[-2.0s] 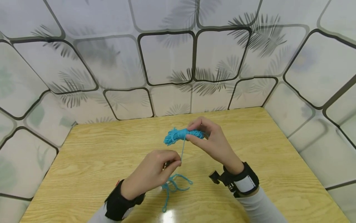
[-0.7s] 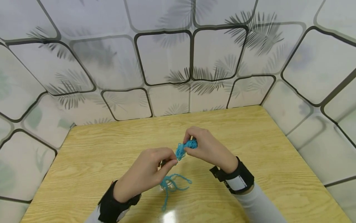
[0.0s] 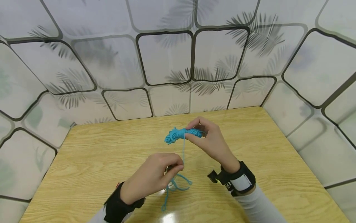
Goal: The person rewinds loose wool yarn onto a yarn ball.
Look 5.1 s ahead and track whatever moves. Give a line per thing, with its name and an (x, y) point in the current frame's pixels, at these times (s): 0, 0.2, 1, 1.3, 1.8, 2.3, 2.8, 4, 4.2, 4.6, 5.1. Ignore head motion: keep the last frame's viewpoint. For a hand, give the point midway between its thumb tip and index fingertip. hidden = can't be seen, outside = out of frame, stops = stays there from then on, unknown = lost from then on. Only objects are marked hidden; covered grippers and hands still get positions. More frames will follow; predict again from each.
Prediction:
blue wool yarn bundle with loose tail: (183, 134) (182, 140) (184, 163) (186, 155) (188, 144) (181, 135) (180, 163) (190, 146) (190, 144) (186, 133) (182, 141)
left hand: (183, 169) (181, 165) (178, 161) (180, 164) (181, 167) (184, 167) (180, 162) (177, 163) (178, 163) (182, 167) (180, 162)
right hand: (186, 132) (186, 137) (182, 162) (184, 155) (186, 143) (185, 134) (184, 157) (188, 146) (188, 142) (188, 133) (187, 139)

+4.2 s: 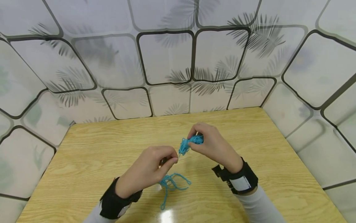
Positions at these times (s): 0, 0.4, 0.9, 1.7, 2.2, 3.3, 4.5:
blue wool yarn bundle with loose tail: (190, 144) (186, 133) (182, 141) (186, 169) (187, 149) (178, 151) (187, 151)
left hand: (178, 163) (182, 166) (180, 162) (175, 156) (178, 162) (182, 160) (179, 163)
right hand: (188, 141) (188, 133) (187, 139) (185, 165) (185, 149) (184, 148) (186, 151)

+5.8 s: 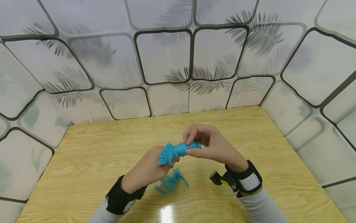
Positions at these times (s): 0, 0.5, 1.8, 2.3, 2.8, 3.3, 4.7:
blue wool yarn bundle with loose tail: (179, 151) (182, 167) (183, 135) (180, 149) (182, 164) (186, 156) (177, 145)
right hand: (188, 150) (182, 164) (187, 134) (187, 146) (181, 161) (183, 156) (186, 144)

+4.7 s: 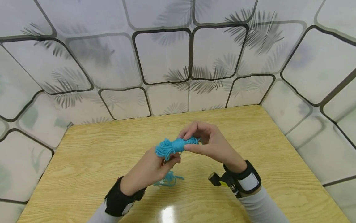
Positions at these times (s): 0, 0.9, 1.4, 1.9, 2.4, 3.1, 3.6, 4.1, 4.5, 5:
blue wool yarn bundle with loose tail: (177, 146) (183, 161) (186, 143) (180, 136) (179, 151) (185, 162) (188, 149) (183, 138) (177, 141) (180, 167)
left hand: (181, 158) (178, 161) (179, 162) (179, 162) (178, 159) (176, 161) (177, 163) (183, 165) (183, 159) (175, 156)
right hand: (185, 144) (181, 159) (184, 144) (185, 136) (186, 147) (184, 159) (186, 149) (184, 137) (184, 141) (180, 162)

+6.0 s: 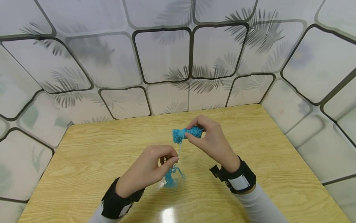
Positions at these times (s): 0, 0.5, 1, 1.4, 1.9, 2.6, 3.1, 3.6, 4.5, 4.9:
blue wool yarn bundle with loose tail: (186, 133) (185, 129) (181, 145) (181, 167) (186, 154) (189, 134) (181, 128) (175, 162) (181, 136) (177, 127)
right hand: (186, 132) (189, 128) (187, 142) (182, 163) (184, 152) (189, 134) (188, 127) (179, 155) (182, 135) (184, 126)

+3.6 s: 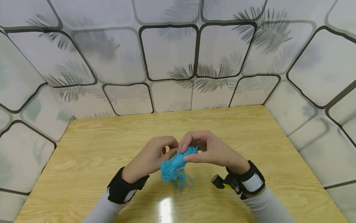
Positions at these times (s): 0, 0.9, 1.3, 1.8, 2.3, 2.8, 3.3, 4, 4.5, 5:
blue wool yarn bundle with loose tail: (179, 161) (186, 134) (182, 126) (178, 146) (181, 157) (186, 145) (185, 128) (179, 156) (181, 151) (185, 140)
left hand: (180, 152) (181, 157) (182, 156) (182, 150) (175, 145) (179, 150) (182, 154) (179, 147) stops
right hand: (183, 154) (186, 134) (189, 124) (186, 138) (180, 153) (181, 144) (187, 126) (182, 149) (182, 151) (185, 141)

